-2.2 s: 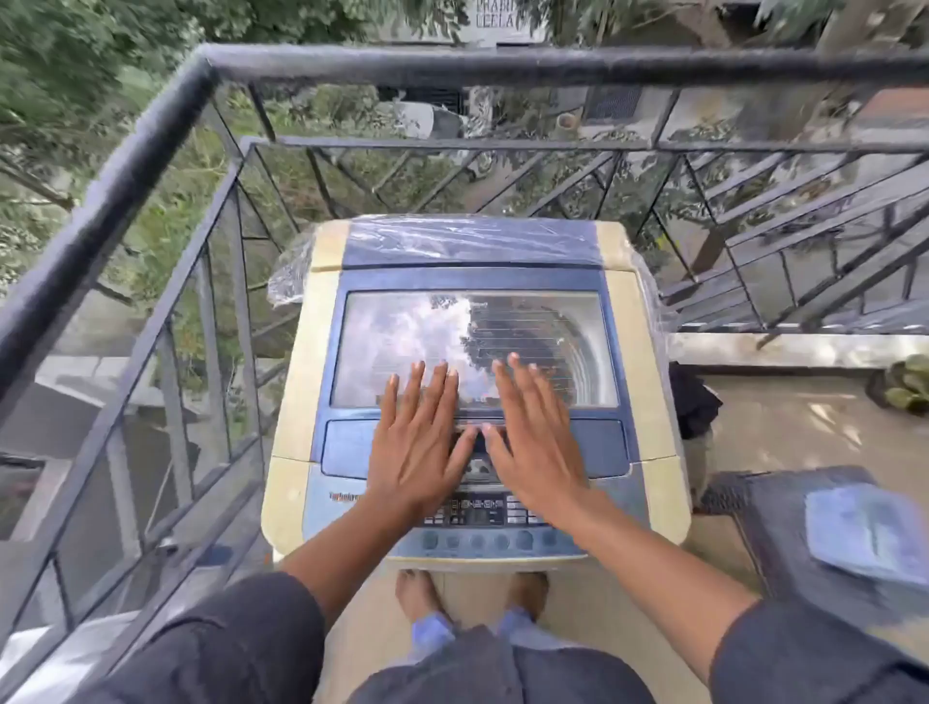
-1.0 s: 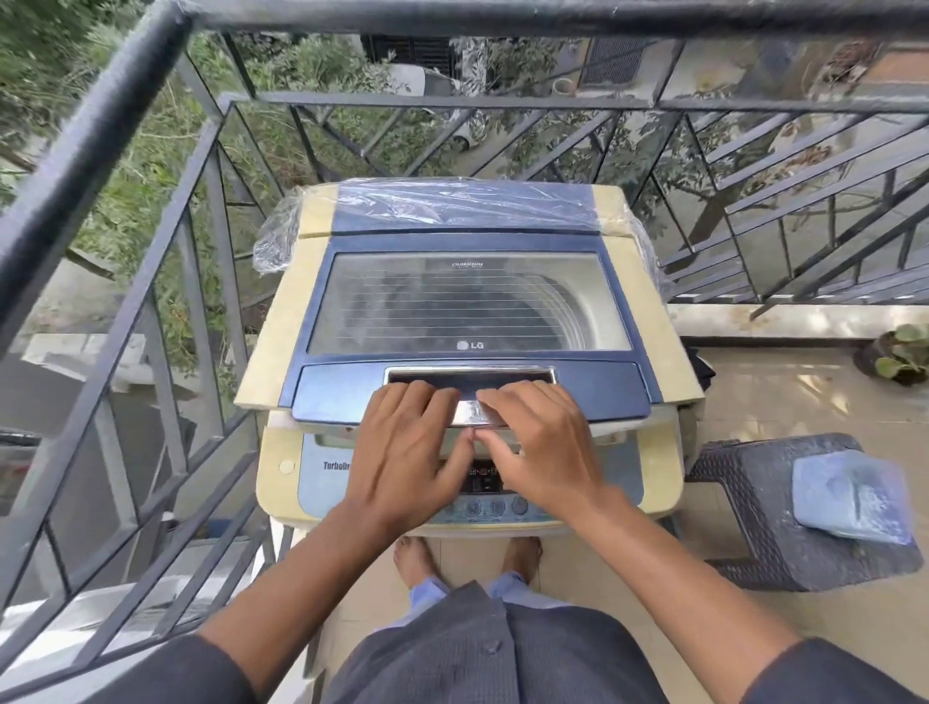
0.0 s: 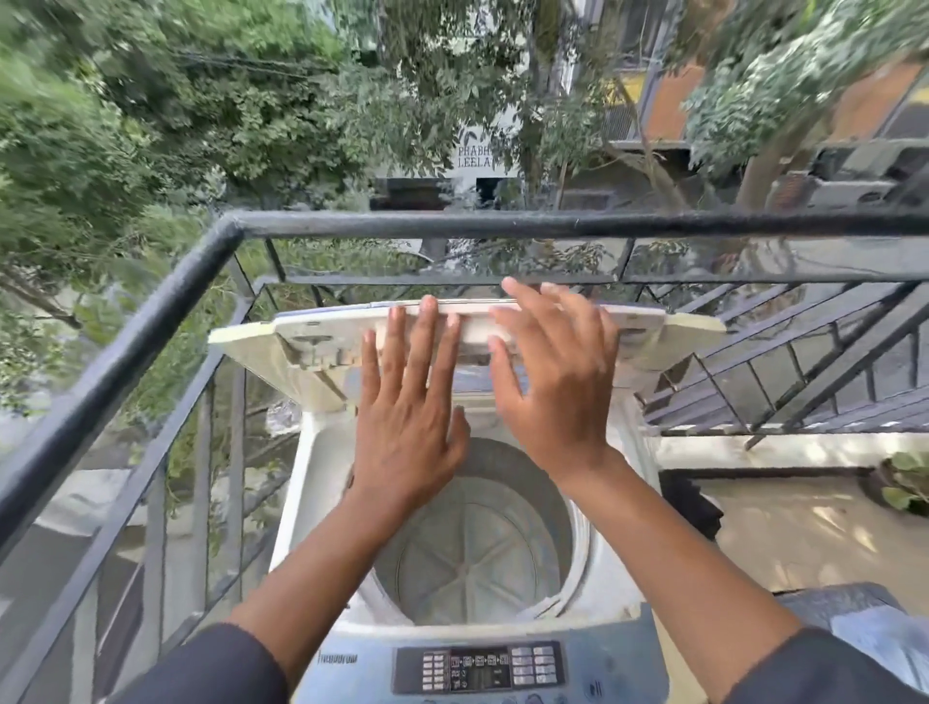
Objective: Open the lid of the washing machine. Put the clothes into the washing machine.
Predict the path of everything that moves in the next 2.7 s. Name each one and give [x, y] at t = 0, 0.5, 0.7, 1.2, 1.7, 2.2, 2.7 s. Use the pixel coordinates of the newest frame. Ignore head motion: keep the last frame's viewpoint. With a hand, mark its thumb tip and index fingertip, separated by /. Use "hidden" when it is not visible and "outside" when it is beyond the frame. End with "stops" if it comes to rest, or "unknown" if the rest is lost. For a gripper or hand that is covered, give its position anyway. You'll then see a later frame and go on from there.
washing machine lid: [467, 348] [463, 322] [465, 318] [465, 318] [466, 327] [442, 336] [442, 336]
left hand: [453, 410]/[440, 317] [460, 322]/[441, 234] [462, 306]/[441, 221] [463, 316]/[441, 226] [465, 332]/[441, 236] [546, 428]/[552, 368] [720, 448]/[722, 408]
right hand: [504, 330]/[501, 308] [471, 317]/[487, 246] [471, 302]/[484, 231] [476, 310]/[492, 234] [497, 323]/[524, 250] [589, 408]/[619, 356] [741, 474]/[747, 445]

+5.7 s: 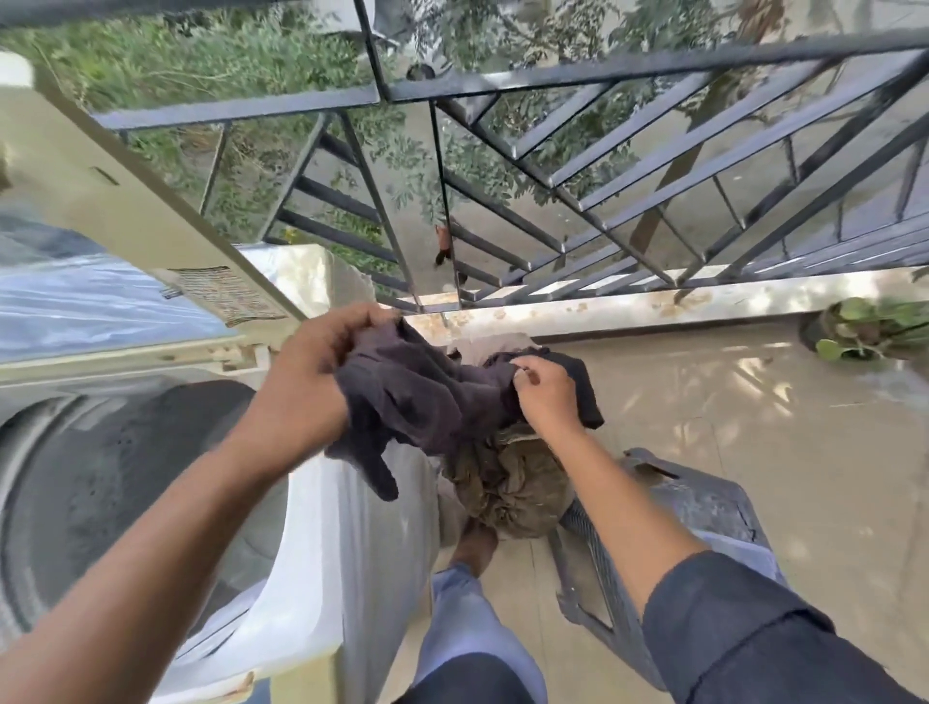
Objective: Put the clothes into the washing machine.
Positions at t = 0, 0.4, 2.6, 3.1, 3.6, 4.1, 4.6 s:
dark purple-black garment: [436, 395] [480, 394] hidden [220, 444] [283, 510] [300, 526] [300, 526]
left hand: [409, 373]/[410, 345] [437, 414]/[478, 319] unknown
right hand: [523, 372]/[511, 366] [492, 384]/[464, 378] unknown

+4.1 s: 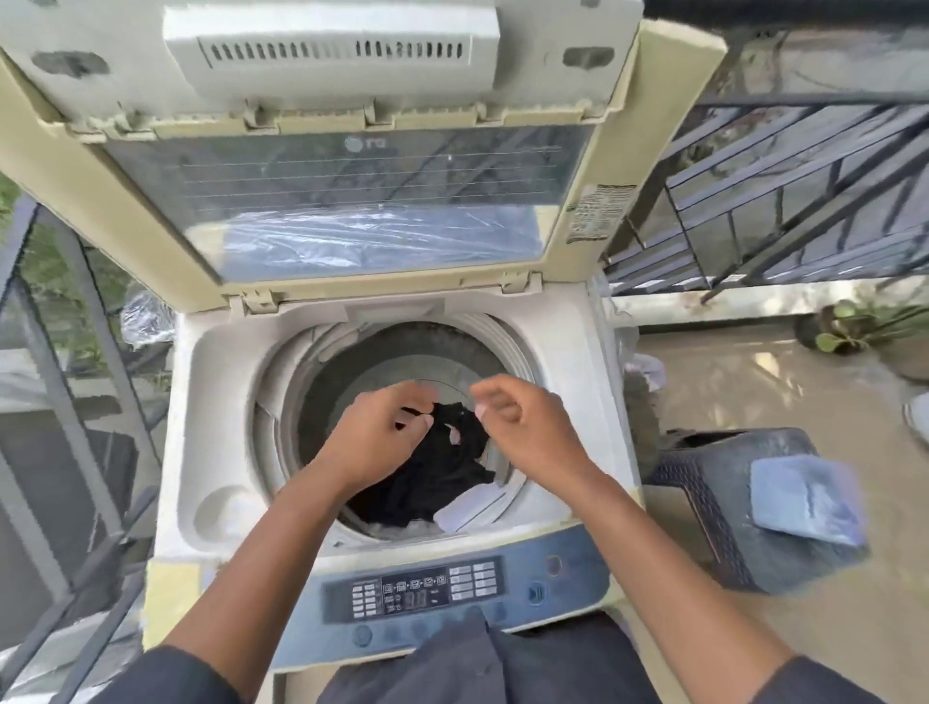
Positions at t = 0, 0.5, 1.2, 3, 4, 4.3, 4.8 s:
olive-brown patterned garment: [643, 421] [643, 421] [626, 401] [660, 377] [382, 410] [398, 438] [386, 429]
left hand: [423, 417]/[440, 398] [657, 337]/[680, 331] [650, 394]/[641, 386] [687, 326]/[658, 299] [336, 418]/[325, 377] [360, 444]/[370, 423] [549, 361]/[569, 348]
right hand: [481, 407]/[470, 393] [706, 370]/[698, 355] [624, 424]/[638, 404] [870, 303]/[818, 306] [402, 450]/[406, 413] [421, 458]/[424, 448] [607, 375]/[596, 363]

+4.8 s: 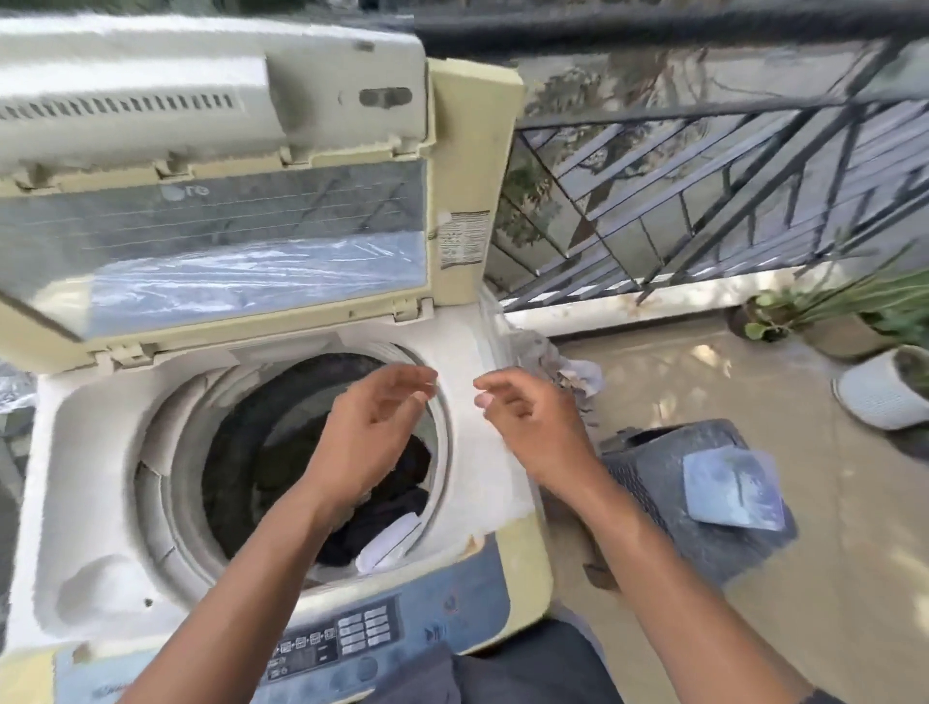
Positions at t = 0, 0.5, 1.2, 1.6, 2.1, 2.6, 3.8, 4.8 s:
large beige cloth: [540, 360] [540, 360] [542, 389] [555, 378] [589, 347] [604, 371] [630, 290] [550, 300]
left hand: [422, 391]/[442, 376] [593, 351]/[597, 350] [534, 420]/[522, 422] [545, 415]/[531, 408] [564, 397]/[570, 392] [569, 351]/[578, 358] [627, 374]/[599, 285] [529, 302]/[587, 263]
right hand: [489, 398]/[477, 386] [599, 395]/[590, 381] [563, 418]/[558, 416] [575, 407]/[570, 406] [626, 356]/[630, 357] [648, 340]/[637, 341] [705, 260]/[688, 236] [608, 413]/[592, 407]

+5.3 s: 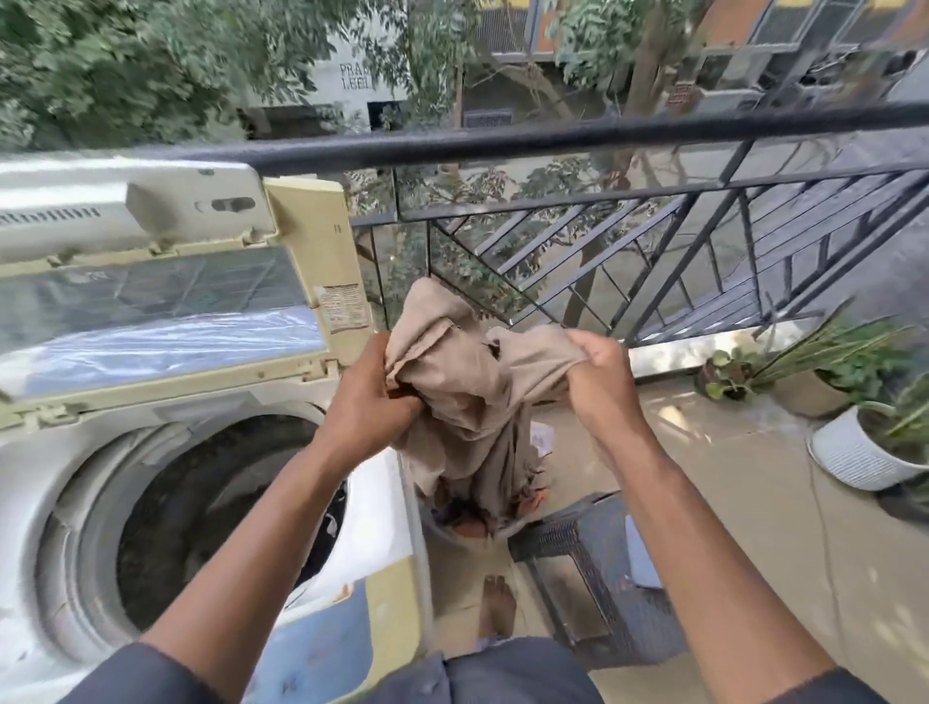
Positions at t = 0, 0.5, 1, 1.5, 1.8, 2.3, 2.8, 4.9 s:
large beige cloth: [472, 389] [490, 360] [457, 289] [459, 339] [499, 350] [488, 349] [448, 313] [471, 276]
left hand: [418, 401]/[413, 348] [454, 359]/[455, 344] [447, 270]/[439, 279] [437, 312]/[422, 301] [499, 361]/[433, 302] [472, 340]/[452, 285] [457, 284]/[452, 257] [432, 241]/[437, 220]
right hand: [556, 358]/[530, 348] [513, 351]/[500, 318] [498, 438]/[498, 387] [562, 377]/[545, 372] [562, 316]/[547, 320] [508, 338]/[499, 297] [504, 454]/[518, 410] unknown

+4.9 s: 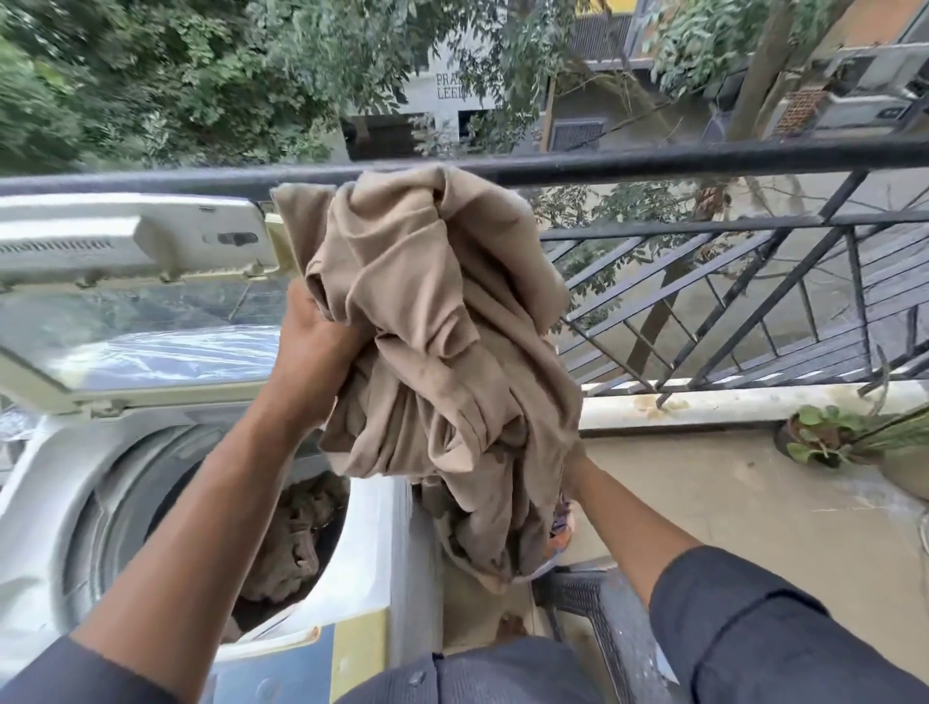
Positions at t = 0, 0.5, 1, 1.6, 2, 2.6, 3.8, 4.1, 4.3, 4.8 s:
large beige cloth: [443, 341] [485, 395] [470, 413] [463, 358] [458, 372] [483, 403] [462, 332] [476, 385] [495, 386] [475, 384]
left hand: [401, 300]/[407, 278] [434, 371]/[410, 332] [490, 411]/[455, 350] [447, 328]/[427, 308] [443, 343]/[421, 317] [467, 355]/[410, 329] [422, 288]/[356, 236] [434, 361]/[370, 294] [434, 355]/[369, 309] [479, 409]/[413, 315]

